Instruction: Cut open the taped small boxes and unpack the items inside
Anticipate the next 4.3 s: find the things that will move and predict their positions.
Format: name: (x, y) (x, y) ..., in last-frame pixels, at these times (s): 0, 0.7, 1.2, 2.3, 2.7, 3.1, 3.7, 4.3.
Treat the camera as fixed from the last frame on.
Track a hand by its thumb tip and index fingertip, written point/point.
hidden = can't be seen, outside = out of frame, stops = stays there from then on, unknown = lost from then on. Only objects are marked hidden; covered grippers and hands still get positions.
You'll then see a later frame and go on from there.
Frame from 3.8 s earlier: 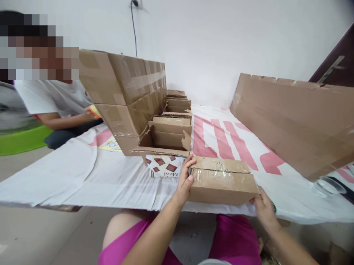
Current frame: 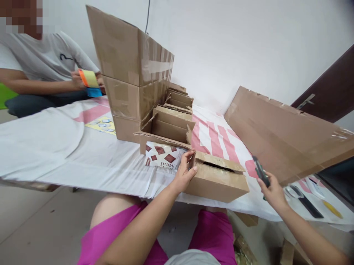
green utility knife: (247, 187) (256, 202) stops
left hand: (197, 167)/(194, 155) (198, 169)/(202, 161) (199, 170)/(201, 163) (202, 172)/(202, 167) (202, 172)/(201, 167) (202, 171)/(202, 166) (202, 171)/(203, 164) (202, 172)/(201, 162)

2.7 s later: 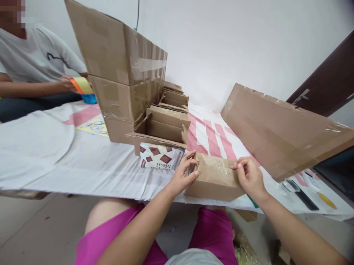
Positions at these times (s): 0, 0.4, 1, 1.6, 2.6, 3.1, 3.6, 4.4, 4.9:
right hand: (239, 165)/(239, 167) (266, 178)/(266, 180) (263, 209)/(261, 207) (250, 176)/(247, 167) (221, 171)/(220, 166) (221, 163)/(216, 161) (219, 167)/(218, 166) (223, 166)/(221, 168) (221, 168)/(219, 168)

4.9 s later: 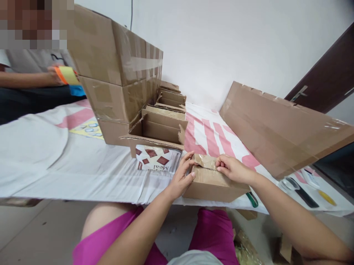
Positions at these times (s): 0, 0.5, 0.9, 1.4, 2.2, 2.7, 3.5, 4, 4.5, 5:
right hand: (219, 168)/(218, 169) (219, 169)/(216, 168) (219, 169)/(214, 167) (219, 170)/(216, 167) (218, 164)/(216, 168) (220, 166)/(219, 168) (217, 167)/(215, 166) (219, 165)/(218, 168) (221, 167)/(218, 163) (227, 165)/(228, 164)

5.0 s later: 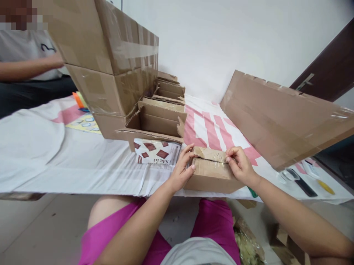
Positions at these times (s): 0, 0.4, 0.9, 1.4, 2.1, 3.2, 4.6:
left hand: (196, 165)/(198, 157) (195, 164)/(198, 156) (195, 165)/(198, 157) (195, 164)/(199, 157) (195, 164)/(195, 146) (197, 163)/(201, 159) (204, 170)/(202, 159)
right hand: (228, 158)/(228, 156) (255, 163)/(258, 160) (269, 196)/(269, 193) (270, 193)/(268, 190) (269, 176)/(268, 178) (231, 165)/(225, 166) (223, 164)/(222, 165)

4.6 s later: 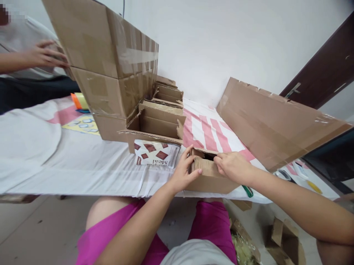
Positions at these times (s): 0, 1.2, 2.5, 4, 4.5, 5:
small taped cardboard box: (212, 174) (213, 172) (217, 172) (220, 176) (206, 182) (156, 170)
blue snack packet: hidden hidden hidden (216, 173) (261, 162) (237, 176)
left hand: (203, 169)/(200, 160) (204, 169)/(201, 165) (203, 169)/(202, 162) (200, 190)/(193, 151) (184, 201)/(177, 155) (138, 202)/(106, 194)
right hand: (220, 164)/(219, 165) (229, 159)/(228, 162) (253, 196)/(252, 197) (217, 169)/(216, 172) (265, 161)/(260, 160) (240, 175)/(235, 172)

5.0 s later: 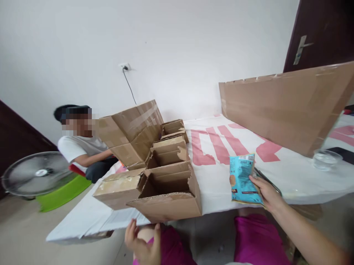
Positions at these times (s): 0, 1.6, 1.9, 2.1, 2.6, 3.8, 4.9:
small taped cardboard box: (169, 195) (157, 201) (160, 192) (165, 185) (174, 164) (176, 146) (171, 145)
blue snack packet: (245, 179) (224, 197) (225, 198) (225, 198) (225, 199) (225, 202) (175, 166)
open cardboard box with torn flaps: (168, 154) (168, 154) (168, 154) (168, 154) (168, 154) (180, 127) (176, 128)
left hand: (159, 224)/(137, 221) (167, 224)/(158, 225) (165, 204)/(137, 205) (170, 197)/(146, 196) (180, 174)/(161, 171) (183, 152)/(171, 151) (181, 169)/(180, 159)
right hand: (247, 177)/(243, 175) (232, 196)/(230, 189) (232, 197)/(230, 191) (232, 198)/(230, 192) (231, 198)/(230, 193) (232, 201)/(229, 194) unknown

